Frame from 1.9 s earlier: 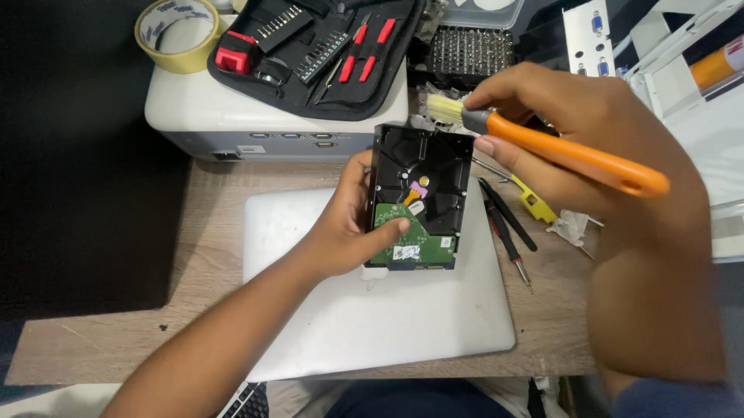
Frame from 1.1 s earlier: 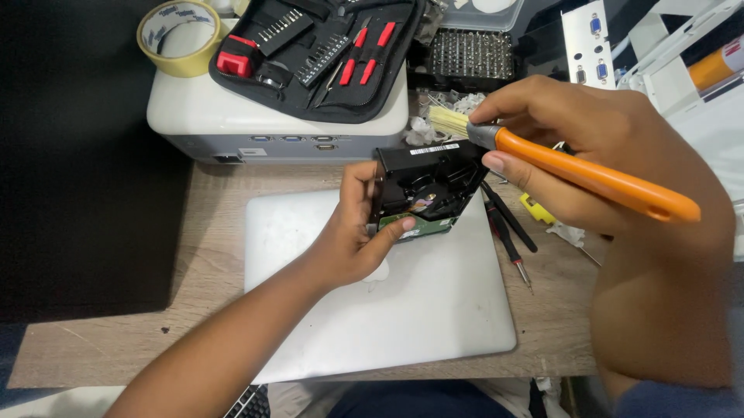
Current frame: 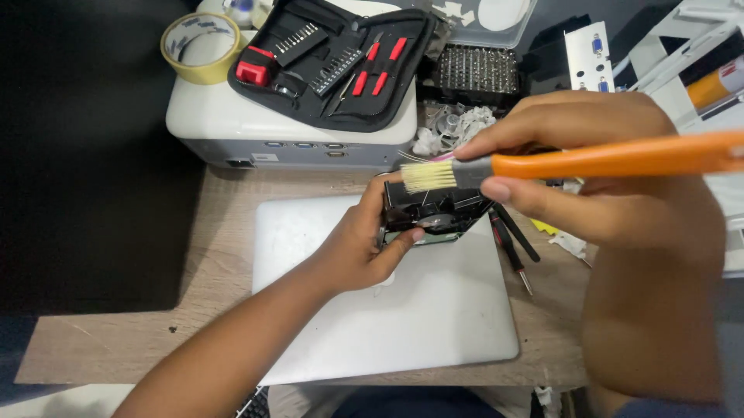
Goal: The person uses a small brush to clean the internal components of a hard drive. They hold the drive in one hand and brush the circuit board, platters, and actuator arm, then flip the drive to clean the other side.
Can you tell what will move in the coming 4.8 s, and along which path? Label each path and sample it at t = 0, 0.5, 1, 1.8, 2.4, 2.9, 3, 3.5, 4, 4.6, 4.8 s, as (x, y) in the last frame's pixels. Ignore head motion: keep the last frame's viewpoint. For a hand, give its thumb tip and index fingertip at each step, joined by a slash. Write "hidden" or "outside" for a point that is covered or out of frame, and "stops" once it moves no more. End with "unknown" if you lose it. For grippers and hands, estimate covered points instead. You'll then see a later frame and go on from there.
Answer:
black hard drive: (435, 209) (440, 207) (433, 199) (391, 165) (423, 215) (418, 212) (418, 212) (418, 211) (419, 211) (422, 219) (414, 227)
orange-handled brush: (575, 163) (594, 134) (615, 130) (474, 169) (461, 215) (448, 207) (446, 206) (444, 206) (442, 204) (477, 146) (459, 165)
left hand: (418, 231)/(413, 178) (417, 231)/(417, 185) (414, 224)/(409, 180) (384, 205)/(355, 158) (423, 240)/(426, 194) (407, 223)/(417, 201) (402, 224)/(416, 202) (411, 225)/(418, 203) (411, 224)/(417, 202) (421, 226)/(415, 204) (422, 227)/(414, 218)
right hand: (483, 185)/(462, 153) (507, 157)/(503, 148) (530, 138)/(524, 140) (455, 196)/(456, 172) (479, 207)/(449, 195) (470, 205)/(454, 203) (468, 204)/(451, 203) (465, 207)/(457, 206) (458, 213)/(452, 204) (439, 186)/(415, 175) (398, 213)/(405, 193)

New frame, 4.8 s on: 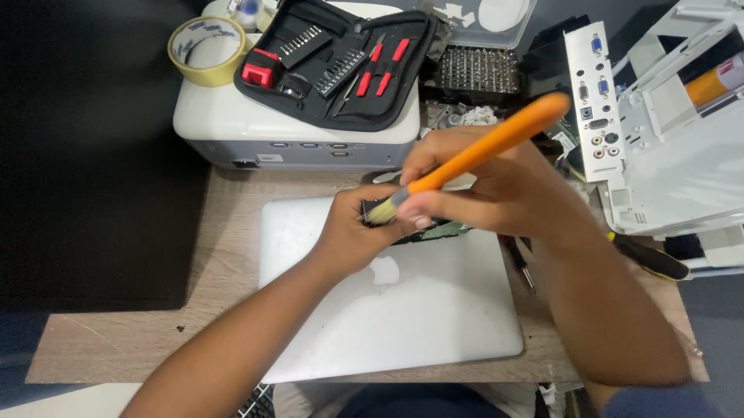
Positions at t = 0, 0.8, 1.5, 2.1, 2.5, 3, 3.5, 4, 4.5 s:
black hard drive: (418, 225) (402, 222) (434, 213) (426, 215) (432, 213) (429, 206) (427, 204) (428, 207) (436, 221)
orange-handled brush: (463, 163) (457, 202) (582, 167) (567, 151) (626, 143) (568, 255) (542, 271) (558, 269) (586, 244)
left hand: (426, 225)/(418, 216) (423, 224)/(405, 220) (426, 222)/(422, 204) (426, 221)/(424, 205) (425, 220)/(423, 204) (432, 215)/(419, 187) (424, 214)/(412, 190) (427, 216)/(415, 192) (432, 241)/(426, 212)
right hand: (404, 210)/(410, 191) (392, 225)/(394, 216) (511, 187)/(513, 180) (486, 178)/(502, 181) (519, 161)/(529, 161) (507, 200)/(520, 201) (484, 216)/(492, 224) (493, 212)/(501, 215) (545, 191)/(531, 181)

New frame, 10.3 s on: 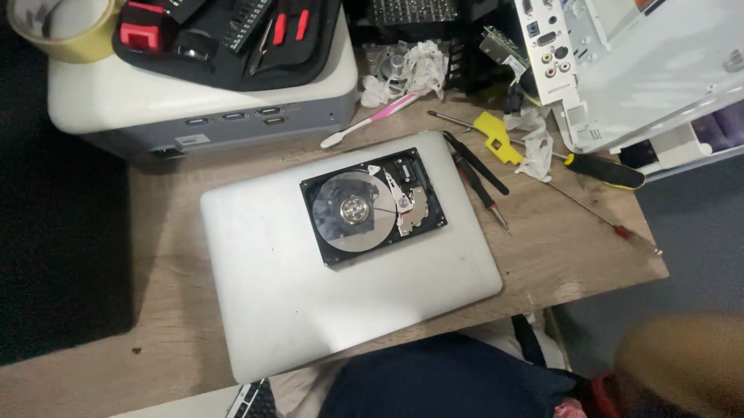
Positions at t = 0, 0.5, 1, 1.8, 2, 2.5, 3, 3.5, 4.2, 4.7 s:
black hard drive: (373, 207) (373, 207) (373, 207) (392, 214) (390, 191) (395, 195) (395, 198) (393, 194) (392, 191) (389, 189)
orange-handled brush: hidden hidden (642, 247) (521, 178) (557, 182) (528, 221) (549, 214) (538, 222) stops

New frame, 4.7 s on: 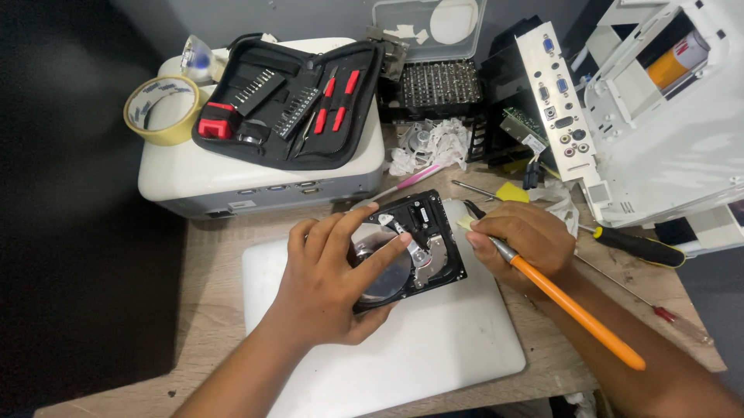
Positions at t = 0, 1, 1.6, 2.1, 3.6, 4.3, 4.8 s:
left hand: (396, 297)/(406, 237) (394, 294)/(386, 252) (394, 296)/(390, 248) (395, 296)/(404, 236) (395, 299)/(396, 250) stops

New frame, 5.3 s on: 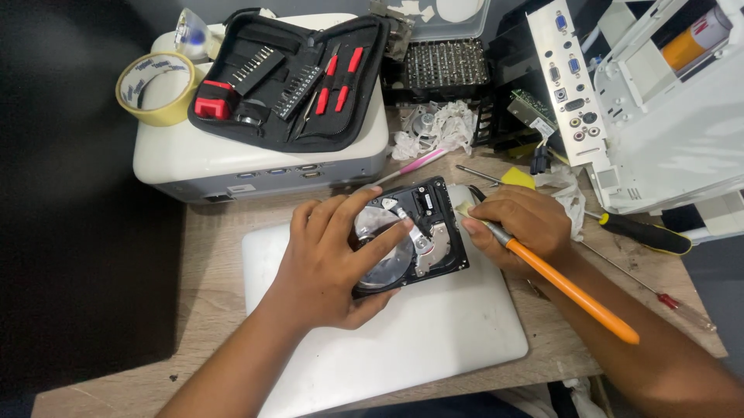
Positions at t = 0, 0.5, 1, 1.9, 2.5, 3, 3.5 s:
black hard drive: (405, 236) (404, 236) (405, 235) (404, 236) (421, 261) (427, 315) (426, 304)
orange-handled brush: (542, 268) (543, 270) (543, 270) (542, 270) (564, 282) (519, 342) (515, 334)
left hand: (398, 285)/(404, 227) (398, 284)/(397, 230) (397, 284)/(399, 229) (398, 284)/(402, 228) (405, 302)/(425, 255) (377, 351)/(411, 285) (379, 337)/(413, 279)
right hand: (467, 221)/(476, 216) (468, 221)/(477, 218) (467, 221)/(477, 218) (467, 221)/(475, 219) (501, 245)/(489, 220) (506, 265)/(454, 260) (476, 258)/(473, 243)

